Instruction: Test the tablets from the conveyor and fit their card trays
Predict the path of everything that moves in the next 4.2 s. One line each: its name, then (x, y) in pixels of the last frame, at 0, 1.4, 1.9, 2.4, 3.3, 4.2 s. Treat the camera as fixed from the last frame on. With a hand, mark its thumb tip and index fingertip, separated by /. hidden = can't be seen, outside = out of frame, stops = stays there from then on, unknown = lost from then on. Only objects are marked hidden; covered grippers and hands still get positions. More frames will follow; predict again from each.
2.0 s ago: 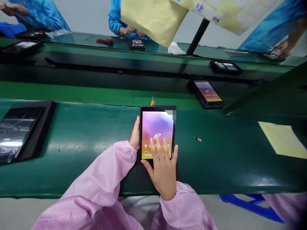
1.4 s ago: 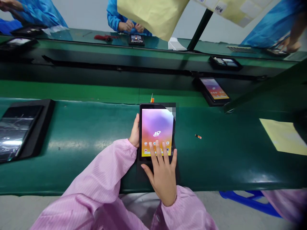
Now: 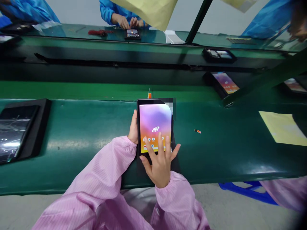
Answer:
right hand: (142, 153)/(146, 137) (153, 154)/(158, 137) (159, 150)/(156, 138) (163, 151)/(167, 133) (143, 158)/(144, 140) (146, 149)/(153, 133)

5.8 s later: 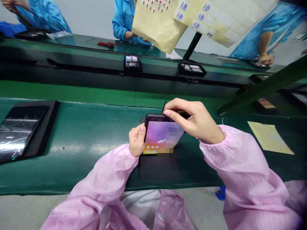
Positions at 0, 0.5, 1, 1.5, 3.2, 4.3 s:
black tablet: (162, 135) (162, 135) (161, 136) (152, 148) (199, 92) (199, 92)
black tablet: (18, 132) (18, 132) (18, 132) hidden (42, 130) (163, 153)
black foam pad: (38, 132) (38, 132) (38, 132) hidden (54, 130) (163, 152)
small test card with orange tab: (164, 112) (165, 113) (165, 110) (207, 119) (146, 131) (177, 147)
left hand: (143, 126)/(152, 131) (142, 127)/(151, 134) (141, 126)/(151, 130) (147, 124)/(152, 130) (41, 121)/(29, 130) (154, 143)/(151, 132)
right hand: (166, 113)/(166, 116) (166, 112)/(166, 115) (165, 113)/(167, 114) (217, 114)/(213, 117) (145, 131)/(145, 132) (186, 145)/(182, 148)

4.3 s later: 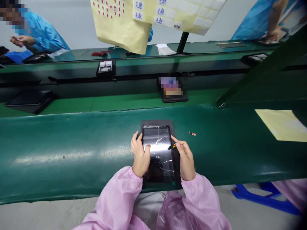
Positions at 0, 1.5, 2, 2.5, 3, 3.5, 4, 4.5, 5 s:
black tablet: (158, 153) (158, 153) (158, 153) (158, 153) (161, 152) (164, 149) (161, 154) (159, 155) (160, 149)
black foam pad: (159, 152) (161, 160) stops
small test card with orange tab: (173, 146) (182, 151) (182, 151) (172, 138) (178, 137) (200, 129) (163, 133) (165, 135) (149, 103)
right hand: (178, 143)/(175, 147) (184, 141)/(181, 146) (183, 142)/(181, 145) (174, 134)/(174, 137) (184, 137)/(181, 140) (221, 135)/(218, 136) (166, 147)/(161, 151) (165, 150)/(160, 155) (173, 134)/(170, 118)

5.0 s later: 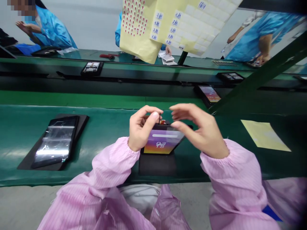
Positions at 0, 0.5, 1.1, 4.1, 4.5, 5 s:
black tablet: (161, 140) (155, 131) (156, 132) hidden (158, 137) (157, 135)
small test card with orange tab: (164, 122) (164, 122) (164, 122) (157, 115) (156, 115) (158, 113)
left hand: (154, 113)/(161, 114) (142, 115)/(159, 118) (141, 114)/(156, 120) unknown
right hand: (174, 124)/(172, 113) (164, 143)/(166, 129) (180, 125)/(176, 114) (159, 116)/(157, 120) (159, 115)/(158, 118) (159, 116)/(159, 116)

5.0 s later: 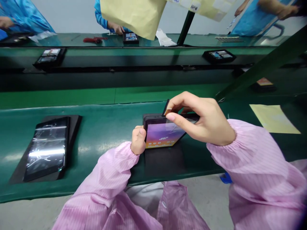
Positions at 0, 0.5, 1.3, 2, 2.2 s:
small test card with orange tab: (168, 111) (202, 85) (184, 134) stops
right hand: (168, 115)/(168, 113) (207, 86)/(205, 89) (147, 141)/(153, 122) (152, 164)/(156, 143) (153, 145)/(157, 126)

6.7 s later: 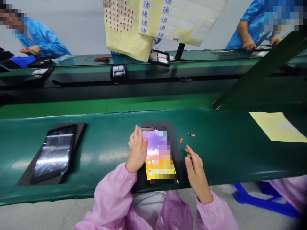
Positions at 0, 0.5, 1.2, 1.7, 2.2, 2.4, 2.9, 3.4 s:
black tablet: (158, 155) (154, 150) (138, 91) (110, 96) stops
black tablet: (54, 153) (54, 153) (54, 153) (56, 155) (117, 145) (131, 143) (150, 135) (148, 136)
black foam pad: (162, 155) (157, 152) (142, 97) (118, 105) stops
black foam pad: (53, 155) (53, 155) (53, 155) (59, 155) (120, 147) (132, 146) (150, 138) (148, 137)
left hand: (143, 136)/(143, 127) (155, 194)/(140, 151) (150, 102)/(140, 96) (43, 136)/(20, 138) unknown
right hand: (185, 158)/(186, 146) (173, 178)/(178, 155) (159, 105)/(162, 101) (134, 122)/(139, 117) (119, 146)/(127, 133) (134, 147)/(143, 131) (153, 138)/(161, 127) (156, 138)/(159, 128)

